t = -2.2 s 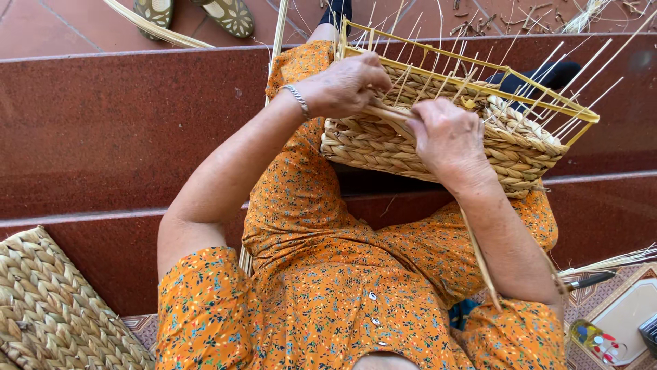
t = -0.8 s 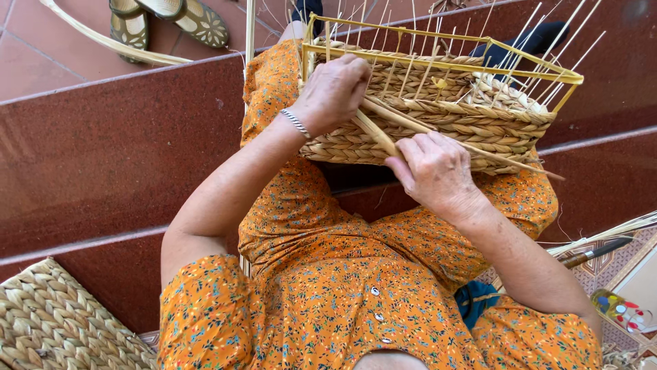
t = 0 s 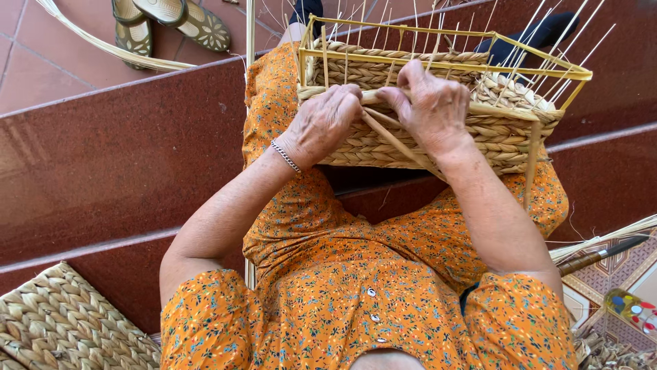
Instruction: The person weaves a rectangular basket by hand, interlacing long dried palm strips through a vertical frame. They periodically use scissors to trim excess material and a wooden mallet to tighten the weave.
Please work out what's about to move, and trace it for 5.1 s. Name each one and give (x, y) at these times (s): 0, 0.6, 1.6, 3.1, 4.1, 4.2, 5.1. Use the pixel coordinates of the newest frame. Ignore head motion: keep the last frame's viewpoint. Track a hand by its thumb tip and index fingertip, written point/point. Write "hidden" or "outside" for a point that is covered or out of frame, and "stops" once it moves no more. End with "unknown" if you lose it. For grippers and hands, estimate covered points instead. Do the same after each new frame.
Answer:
rectangular woven basket with yellow frame: (431, 111) (429, 113) (434, 120) (390, 128) (436, 111) stops
long brown dried strip with thin crooked tip: hidden hidden hidden hidden (553, 161) (555, 162) (509, 171)
left hand: (356, 110)/(352, 106) (377, 86)/(379, 82) (377, 107)/(374, 100) (326, 85)/(322, 74) (379, 116)/(378, 117) (385, 105)/(383, 102) (409, 117)/(402, 93)
right hand: (380, 94)/(406, 86) (394, 140)/(407, 122) (396, 109)/(420, 114) (630, 353)/(638, 344) (393, 105)/(407, 104) (391, 107)/(406, 105) (451, 84)/(462, 80)

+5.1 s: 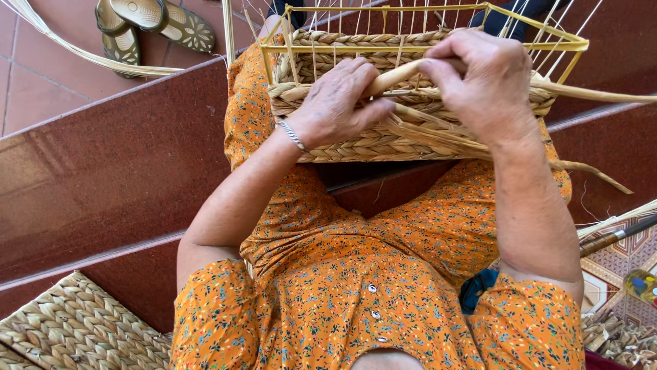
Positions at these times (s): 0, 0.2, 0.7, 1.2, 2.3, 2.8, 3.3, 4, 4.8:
long brown dried strip with thin crooked tip: (493, 154) (532, 156) (526, 165) (534, 164) (582, 157) (576, 93) (553, 97) (551, 156) (577, 165)
smooth pale dried strip: hidden hidden hidden hidden (589, 150) (452, 158) (439, 151) (490, 175) (543, 103)
left hand: (382, 104)/(373, 79) (375, 93)/(375, 69) (377, 71)/(374, 64) (384, 75)/(388, 71) (371, 109)/(392, 71) (392, 105)/(377, 98) (378, 106)/(380, 99) (393, 83)/(396, 70) (396, 85)/(404, 43)
right hand: (420, 66)/(432, 60) (411, 86)/(429, 74) (408, 101)/(420, 106) (410, 147)/(427, 121) (449, 124)/(468, 110) (451, 53)/(463, 48) (399, 86)/(430, 77) (439, 152)/(449, 133) (482, 114)/(495, 100)

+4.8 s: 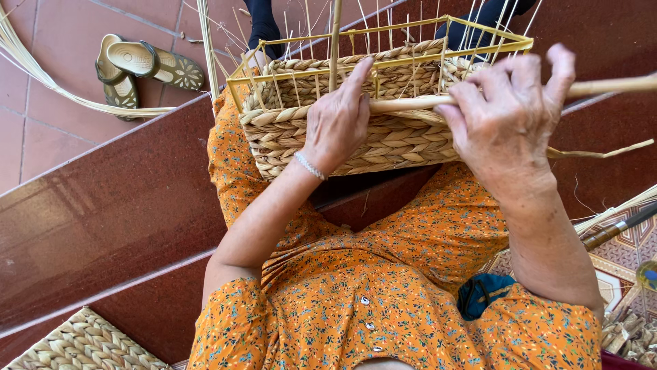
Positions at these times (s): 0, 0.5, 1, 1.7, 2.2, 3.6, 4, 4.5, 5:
long brown dried strip with thin crooked tip: (549, 153) (526, 149) (534, 154) (532, 151) (532, 151) (532, 151) (532, 151) (563, 227) (544, 200)
smooth pale dried strip: (503, 96) (372, 36) (370, 31) (351, 73) (375, 70) (439, 102) (526, 123) (529, 135) (535, 149)
left hand: (363, 95)/(363, 56) (363, 89)/(355, 78) (370, 101)/(364, 100) (266, 135)/(267, 126) (260, 109)/(251, 105) (254, 97)/(252, 103) (331, 108)/(326, 99) (389, 87)/(383, 93) (392, 94)/(388, 91)
right hand: (446, 113)/(455, 98) (385, 85)/(385, 81) (384, 82)/(380, 80) (423, 84)/(429, 64) (443, 73)/(439, 85) (468, 113)/(464, 118) (541, 122)/(523, 115) (457, 155)/(469, 146) (441, 150)/(446, 142)

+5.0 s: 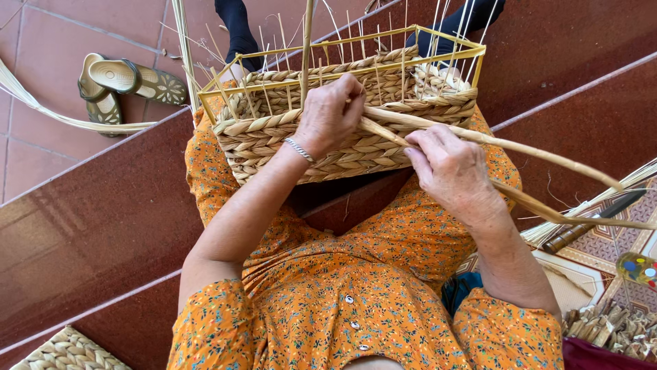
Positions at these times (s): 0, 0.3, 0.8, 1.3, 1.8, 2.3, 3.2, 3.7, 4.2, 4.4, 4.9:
long brown dried strip with thin crooked tip: (508, 192) (519, 150) (501, 125) (498, 159) (581, 153) (521, 158) (531, 169) (535, 97) (517, 163) (530, 153) (561, 180)
smooth pale dried strip: (498, 143) (494, 145) (477, 158) (410, 142) (517, 138) (500, 101) (492, 127) (455, 153) (439, 146) (478, 156) (519, 109)
left hand: (360, 97)/(356, 94) (351, 129)/(370, 99) (364, 121)/(362, 114) (365, 90)/(357, 78) (367, 119)/(382, 95) (377, 119)/(376, 107) (385, 109)/(396, 94) (401, 116)/(401, 100) (398, 94)/(385, 91) (398, 96)/(394, 61) (407, 132)/(404, 114)
right hand: (407, 149)/(411, 140) (390, 100)/(397, 100) (380, 106)/(397, 96) (390, 115)/(404, 105) (424, 119)/(440, 111) (400, 106)/(428, 97) (435, 137)/(446, 122) (423, 105)/(444, 97) (419, 120)/(442, 109) (428, 145)/(444, 124) (457, 97)/(474, 99)

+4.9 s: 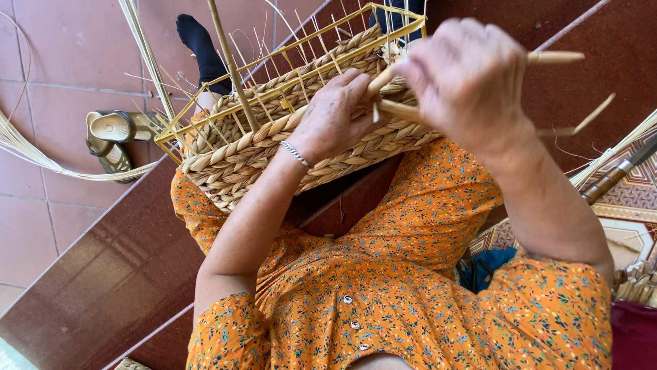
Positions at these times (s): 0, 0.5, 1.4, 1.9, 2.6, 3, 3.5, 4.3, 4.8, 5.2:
rectangular woven basket with yellow frame: (303, 125) (305, 129) (315, 114) (290, 131) (282, 169) (273, 162) (289, 149) (284, 141) (281, 136) (281, 135)
long brown dried strip with thin crooked tip: (544, 133) (517, 131) (491, 153) (491, 153) (491, 153) (471, 213) (482, 201) (494, 178) (509, 183) (534, 161)
smooth pale dried strip: (483, 62) (488, 47) (424, 71) (437, 122) (397, 140) (378, 126) (432, 120) (464, 116) (472, 101) (463, 109)
wide golden dried strip: hidden hidden hidden hidden hidden hidden outside (538, 176) (544, 186) (453, 150)
left hand: (376, 115)/(369, 97) (366, 105)/(363, 99) (213, 163)/(187, 152) (181, 137)/(153, 125) (302, 137)/(304, 134) (293, 138)/(285, 135) (332, 135)/(331, 131) (352, 150)/(351, 142) (355, 101)/(358, 75) (369, 110)/(379, 101)
right hand: (407, 68)/(425, 65) (378, 79)/(411, 63) (411, 60)/(439, 60) (404, 105)/(427, 106) (521, 217)/(535, 219) outside outside (370, 125)/(381, 121) (397, 166)/(414, 143) (434, 136)/(451, 127)

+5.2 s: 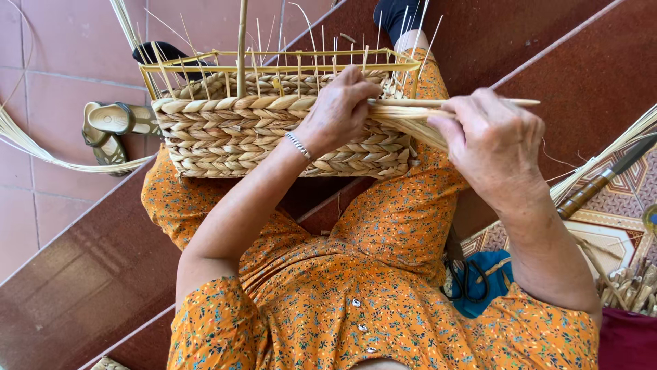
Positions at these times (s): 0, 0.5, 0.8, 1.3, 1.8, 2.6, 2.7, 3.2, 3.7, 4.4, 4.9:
rectangular woven basket with yellow frame: (285, 118) (287, 114) (289, 120) (281, 123) (284, 123) (282, 123) (286, 125) (289, 122) (323, 149) (318, 156) (323, 154)
long brown dried strip with thin crooked tip: (512, 146) (541, 120) (533, 93) (467, 145) (507, 126) (517, 145) (534, 153) (490, 160) (538, 202) (460, 240) (481, 233)
smooth pale dried strip: (452, 103) (431, 112) (452, 121) (453, 101) (454, 79) (363, 45) (366, 46) (373, 46) (386, 27) (362, 48) (362, 45)
wide golden dried strip: (441, 136) (455, 186) (462, 202) (447, 220) (446, 219) (509, 189) (531, 180) (537, 161) (556, 173) (453, 240) (455, 216)
left hand: (367, 99)/(377, 91) (387, 97)/(383, 86) (370, 126)/(372, 118) (384, 88)/(377, 64) (385, 113)/(382, 86) (384, 100)/(388, 98) (386, 110)/(399, 92) (410, 101)/(398, 97) (384, 139)/(382, 138) (358, 107)/(353, 108) (356, 108)/(348, 108)
right hand: (425, 121)/(440, 112) (431, 87)/(443, 80) (390, 101)/(423, 93) (409, 138)/(422, 119) (427, 85)/(426, 85) (422, 152)/(432, 133) (426, 136)/(438, 123) (430, 99)/(440, 104) (395, 122)/(423, 113) (473, 258)/(458, 274) (636, 276)/(634, 277)

